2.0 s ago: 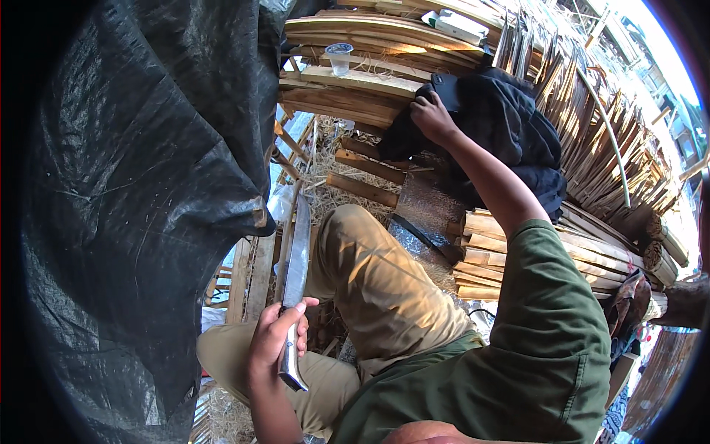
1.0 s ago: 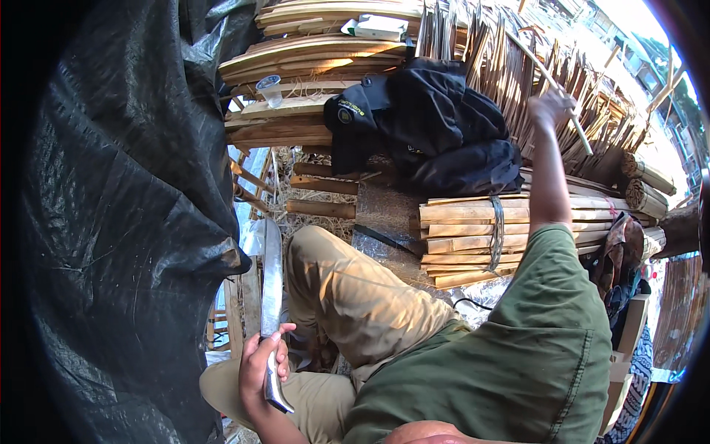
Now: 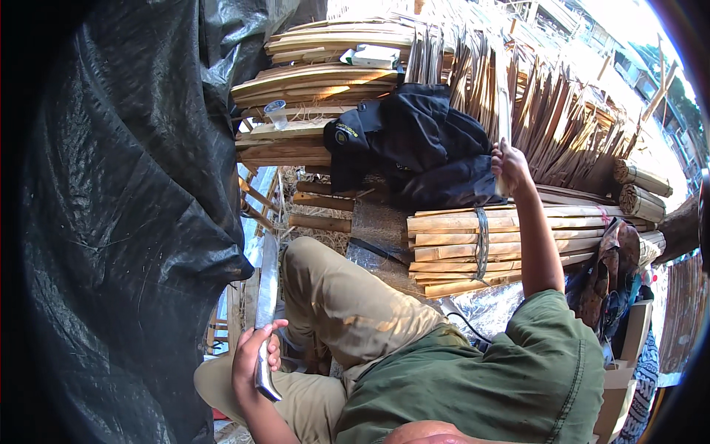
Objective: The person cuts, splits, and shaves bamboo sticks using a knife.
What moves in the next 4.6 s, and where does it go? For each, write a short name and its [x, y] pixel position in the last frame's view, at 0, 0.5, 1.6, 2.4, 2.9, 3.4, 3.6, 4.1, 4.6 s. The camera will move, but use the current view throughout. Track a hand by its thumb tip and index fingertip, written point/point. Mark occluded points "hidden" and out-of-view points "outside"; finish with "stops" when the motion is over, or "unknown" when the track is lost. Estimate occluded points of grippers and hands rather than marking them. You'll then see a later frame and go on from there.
large knife with metal handle: [266, 306] [265, 308] [238, 313] [301, 273] [366, 226] [415, 209] [417, 211] [410, 196] [418, 159]
long pale bamboo strip: [504, 109] [472, 123] [341, 201] [347, 193] [358, 170] [338, 181] [351, 167] [329, 162] [316, 214]
left hand: [267, 325]/[283, 323] [267, 326]/[284, 323] [252, 339]/[265, 325] [327, 301]/[325, 296] [371, 272]/[351, 243] [351, 214]/[329, 215] [346, 211]/[338, 218] [296, 255]/[288, 249] [268, 366]/[262, 355]
right hand: [503, 137]/[494, 145] [470, 178]/[459, 193] [324, 280]/[315, 285] [342, 280]/[351, 273] [351, 255]/[337, 269] [412, 222]/[397, 232] [412, 224]/[396, 239] [399, 202]/[398, 228] [403, 161]/[392, 176]

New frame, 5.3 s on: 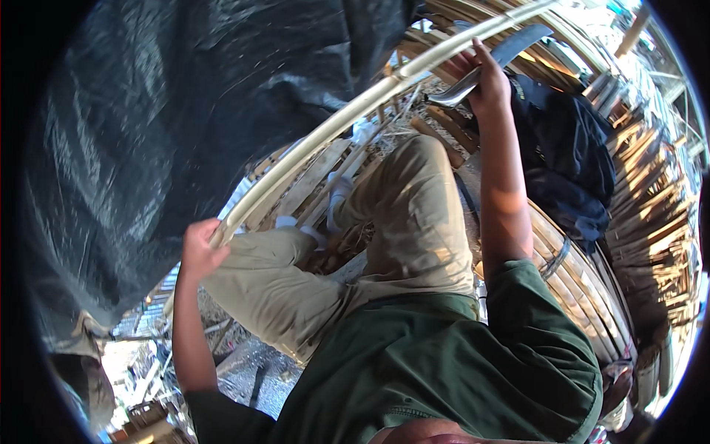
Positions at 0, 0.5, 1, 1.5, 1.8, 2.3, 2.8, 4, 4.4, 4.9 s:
large knife with metal handle: [490, 61] [503, 83] [496, 115] [476, 109] [459, 96] [469, 86] [443, 89] [439, 85] [375, 103] [422, 95]
long pale bamboo strip: [333, 128] [345, 128] [380, 124] [390, 118] [357, 105] [309, 109] [327, 139] [379, 126] [343, 112] [356, 139]
left hand: [224, 249]/[224, 238] [203, 230]/[201, 220] [230, 191]/[226, 159] [299, 160]/[308, 132] [270, 157]/[281, 140] [219, 206]/[226, 185] [248, 220]/[251, 203] [321, 257]/[322, 251] [332, 155]/[337, 144] [347, 151]/[352, 171]
right hand: [474, 43]/[462, 46] [480, 69]/[478, 64] [461, 101]/[465, 106] [432, 104]/[436, 117] [424, 98]/[417, 102] [440, 69]/[436, 76] [408, 77]/[413, 80] [393, 95]/[409, 104] [338, 127]/[353, 136] [407, 116]/[414, 139]

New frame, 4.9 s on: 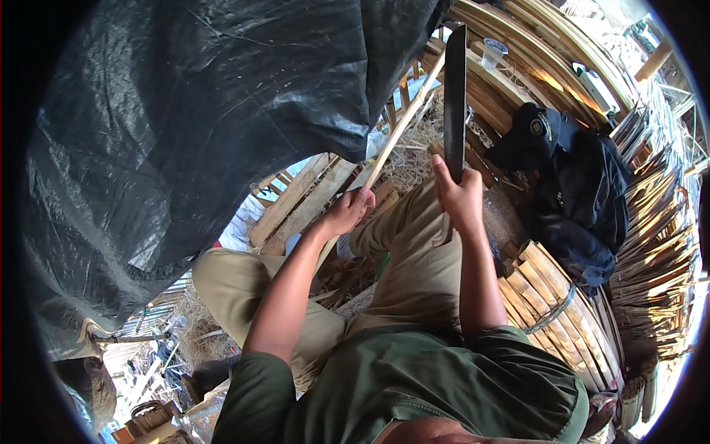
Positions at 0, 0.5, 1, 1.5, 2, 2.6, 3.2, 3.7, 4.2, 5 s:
large knife with metal handle: [454, 135] [425, 148] [363, 183] [381, 185] [397, 171] [405, 167] [387, 165] [376, 190] [375, 198] [375, 205]
long pale bamboo strip: [375, 172] [363, 207] [366, 218] [326, 206] [292, 208] [260, 237] [281, 320] [306, 294] [304, 302] [318, 321]
left hand: [365, 187]/[368, 206] [364, 208]/[363, 230] [362, 232]/[358, 233] [336, 201]/[333, 209] [318, 180]/[315, 192] [299, 207]/[297, 223] [303, 250]/[316, 275] [300, 264]/[313, 278] [300, 278]/[312, 280] [320, 290]/[325, 295]
right hand: [436, 159]/[440, 184] [412, 173]/[423, 195] [359, 199]/[371, 214] [367, 200]/[377, 213] [384, 185]/[388, 198] [388, 176]/[391, 193] [372, 171]/[376, 188] [364, 196]/[370, 201] [364, 204]/[370, 209] [366, 206]/[370, 215]

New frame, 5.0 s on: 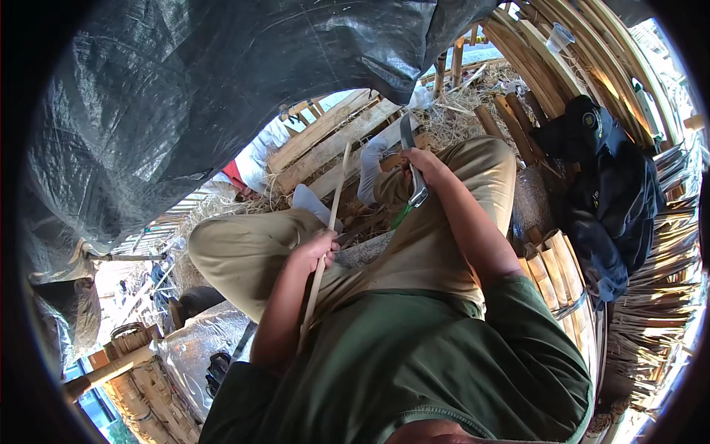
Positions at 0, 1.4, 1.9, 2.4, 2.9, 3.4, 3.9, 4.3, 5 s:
large knife with metal handle: [409, 151] [313, 151] [355, 132] [389, 146] [412, 130] [385, 153] [399, 142] [366, 156] [345, 155]
long pale bamboo strip: [323, 261] [322, 232] [332, 235] [328, 235] [329, 234] [325, 231] stops
left hand: [332, 228]/[336, 234] [318, 205]/[326, 219] [334, 213]/[336, 226] [332, 213]/[335, 222] [331, 211]/[336, 221] [326, 209]/[332, 217] [324, 204]/[331, 214] stops
right hand: [400, 150]/[401, 160] [345, 153]/[348, 146] [365, 148]/[373, 150] [388, 143]/[385, 152] [410, 122]/[400, 134] [384, 158]/[389, 166] [386, 155]/[399, 159] [365, 167]/[374, 155] [353, 175]/[355, 160]

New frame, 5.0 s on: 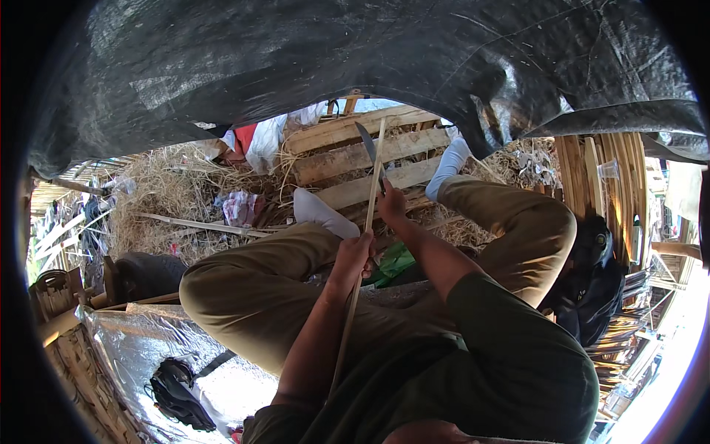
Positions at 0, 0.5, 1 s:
right hand: [378, 193]/[385, 178] [383, 194]/[384, 176] [395, 194]/[398, 185]

